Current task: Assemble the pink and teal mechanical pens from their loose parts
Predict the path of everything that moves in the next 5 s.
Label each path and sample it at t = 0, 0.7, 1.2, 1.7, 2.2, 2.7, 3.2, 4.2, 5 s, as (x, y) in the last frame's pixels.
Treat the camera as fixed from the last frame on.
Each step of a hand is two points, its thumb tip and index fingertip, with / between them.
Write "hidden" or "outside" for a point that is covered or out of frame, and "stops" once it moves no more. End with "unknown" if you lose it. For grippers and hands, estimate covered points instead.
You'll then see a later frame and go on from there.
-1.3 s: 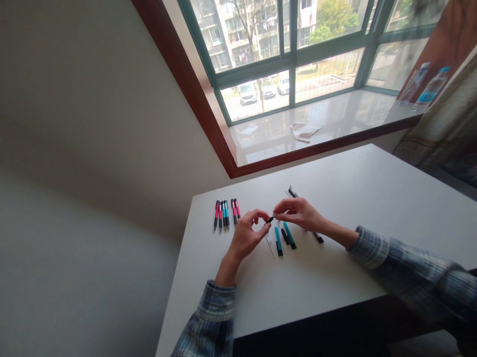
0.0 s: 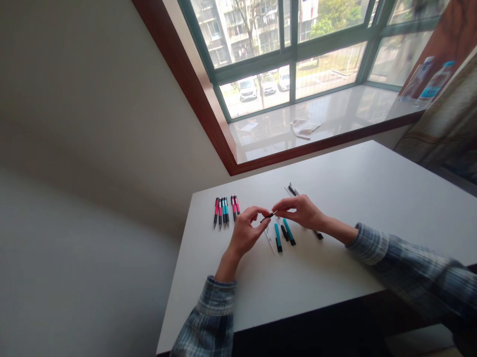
teal pen barrel: (278, 237) (278, 237) (278, 237) (278, 237) (278, 237) (278, 237) (278, 236) (257, 207) (257, 206)
black pen grip section: (268, 217) (268, 218) (267, 218) (268, 217) (260, 211) stops
silver pen tip cone: (274, 213) (274, 215) (275, 216) (274, 215) (263, 206) (264, 204) stops
left hand: (270, 219)/(270, 216) (271, 218)/(272, 216) (272, 219)/(272, 217) (272, 219)/(274, 217) (262, 212)/(265, 211) (263, 209)/(263, 204) (259, 204)/(262, 201) stops
right hand: (275, 215)/(272, 213) (276, 214)/(274, 213) (275, 216)/(282, 222) (274, 216)/(283, 222) (276, 213)/(274, 214) (279, 249)/(262, 219) (281, 256)/(264, 221) (273, 226)/(270, 218) (274, 237)/(269, 236)

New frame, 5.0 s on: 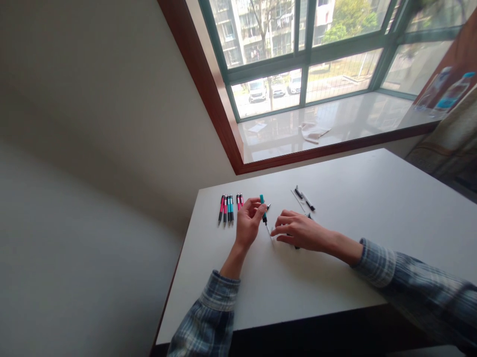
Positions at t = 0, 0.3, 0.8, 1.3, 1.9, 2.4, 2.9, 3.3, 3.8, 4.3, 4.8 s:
teal pen barrel: (263, 208) (263, 208) (264, 210) (273, 213) (276, 217) (248, 202) stops
thin white ink refill: (270, 236) (270, 236) (270, 236) (270, 236) (270, 236) (270, 236) (270, 236) (268, 233) (261, 242) (261, 247) (267, 247)
left hand: (266, 204)/(264, 203) (267, 205)/(264, 203) (268, 206)/(265, 204) (277, 216)/(276, 213) (280, 220)/(279, 217) (253, 202)/(252, 202) (250, 204)/(249, 204) stops
right hand: (277, 240)/(272, 239) (278, 240)/(274, 239) (279, 238)/(279, 241) (286, 208)/(280, 209) (283, 212)/(280, 209) (281, 215)/(276, 215) (279, 224)/(275, 226) (273, 245)/(270, 247) (270, 259)/(272, 260) (278, 246)/(265, 246) (279, 240)/(274, 244)

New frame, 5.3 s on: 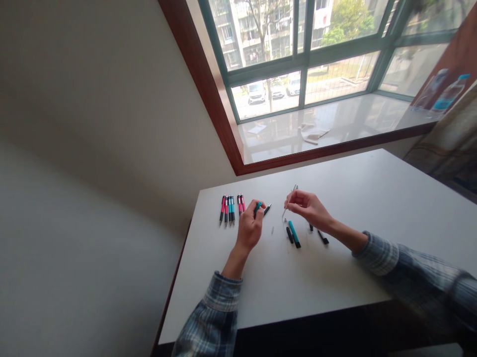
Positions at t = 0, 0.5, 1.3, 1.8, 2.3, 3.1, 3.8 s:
teal pen barrel: (258, 208) (272, 213) (264, 211) (259, 209) (266, 213) stops
thin white ink refill: (289, 202) (288, 200) (249, 188) (267, 196) (278, 203) stops
small metal pen spring: (273, 230) hidden hidden (280, 208) (286, 198) stops
left hand: (262, 208)/(266, 211) (278, 214)/(279, 219) (250, 196)/(256, 206) (266, 203)/(267, 214) (273, 210)/(271, 221) stops
right hand: (286, 207)/(289, 207) (287, 203)/(288, 202) (276, 229)/(273, 227) (283, 209)/(281, 212) (288, 199)/(285, 192) stops

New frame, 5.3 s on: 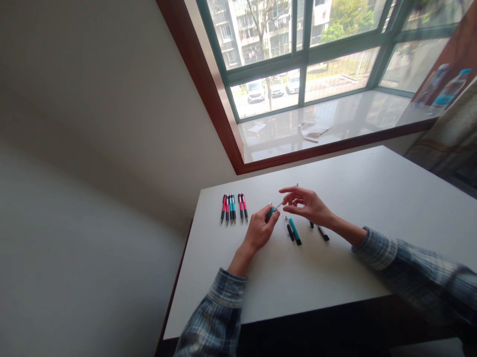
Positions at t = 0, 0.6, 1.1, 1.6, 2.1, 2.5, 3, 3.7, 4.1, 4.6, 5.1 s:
teal pen barrel: (270, 213) (255, 210) (257, 212) (261, 211) (267, 211) (268, 211) (271, 212) stops
black pen grip section: hidden (267, 207) (276, 204) (282, 198) (287, 190) (286, 193) (281, 202) (278, 207) stops
silver pen tip cone: hidden (271, 202) (282, 198) (288, 194) (293, 185) (291, 188) (286, 197) (284, 203) stops
thin white ink refill: (278, 205) (263, 203) (262, 202) (266, 198) (276, 201) (278, 202) hidden hidden hidden hidden hidden
left hand: (280, 211)/(279, 218) (266, 212)/(261, 208) (273, 208)/(270, 211) (275, 209)/(272, 206) (274, 209)/(277, 212) (275, 210)/(278, 213) (277, 211)/(280, 212) (277, 211)/(281, 212) (276, 211)/(280, 213) (278, 213)/(282, 212) (279, 214)/(283, 213)
right hand: (285, 208)/(279, 192) (285, 205)/(281, 207) (285, 202)/(281, 190) (289, 195)/(286, 193) (294, 188)/(291, 183) (292, 191)/(289, 186) (287, 201)/(283, 195) (284, 205)/(285, 203) (286, 205)/(283, 203) (284, 206)/(288, 210) (284, 209)/(285, 208)

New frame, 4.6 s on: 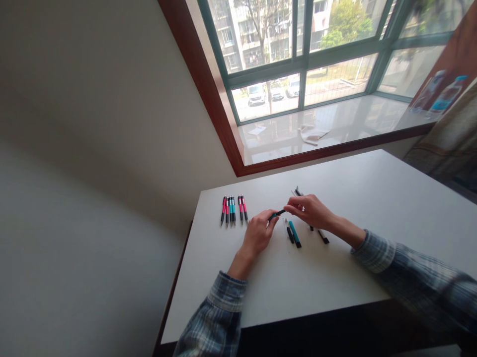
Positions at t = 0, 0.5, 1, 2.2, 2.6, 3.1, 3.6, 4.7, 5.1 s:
teal pen barrel: (272, 216) (272, 216) (272, 216) (272, 217) (275, 219) (275, 218) (272, 193) (268, 197) (267, 215)
black pen grip section: (280, 212) (280, 212) (280, 213) (282, 212) (282, 216) (281, 216) (289, 195) (284, 202) (280, 214)
left hand: (278, 216)/(282, 215) (279, 217)/(283, 216) (279, 217)/(283, 215) (279, 217)/(283, 217) (281, 219)/(285, 218) (280, 220)/(284, 217) (256, 202)/(248, 191) (259, 204)/(254, 193) (255, 201)/(253, 201)
right hand: (284, 209)/(289, 213) (284, 212)/(285, 211) (285, 213)/(287, 212) (284, 214)/(282, 207) (284, 212)/(297, 220) (282, 213)/(300, 222) (292, 193)/(291, 203) (286, 201)/(288, 211) (282, 212)/(287, 223)

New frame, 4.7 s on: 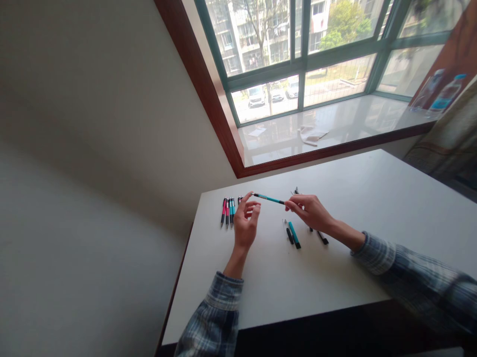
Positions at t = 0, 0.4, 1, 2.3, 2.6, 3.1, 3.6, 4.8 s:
teal pen barrel: (268, 198) (267, 216) (264, 203) (251, 203) (245, 208) stops
black pen grip section: (283, 202) (280, 215) (276, 208) (257, 212) (250, 217) stops
silver pen tip cone: (285, 221) (285, 221) (285, 221) (285, 221) (285, 221) (285, 221) (285, 221) (288, 209)
left hand: (259, 205)/(254, 194) (255, 202)/(253, 202) (252, 195)/(250, 192) (220, 193)/(222, 207) (222, 193)/(222, 210) (235, 197)/(231, 211) (268, 212)/(260, 223) (295, 242)/(292, 236)
right hand: (286, 202)/(288, 212) (282, 212)/(287, 224) (282, 209)/(281, 216) (257, 215)/(256, 215) (252, 219)/(250, 219) (277, 210)/(276, 212) (287, 221)/(286, 220) (289, 207)/(289, 209)

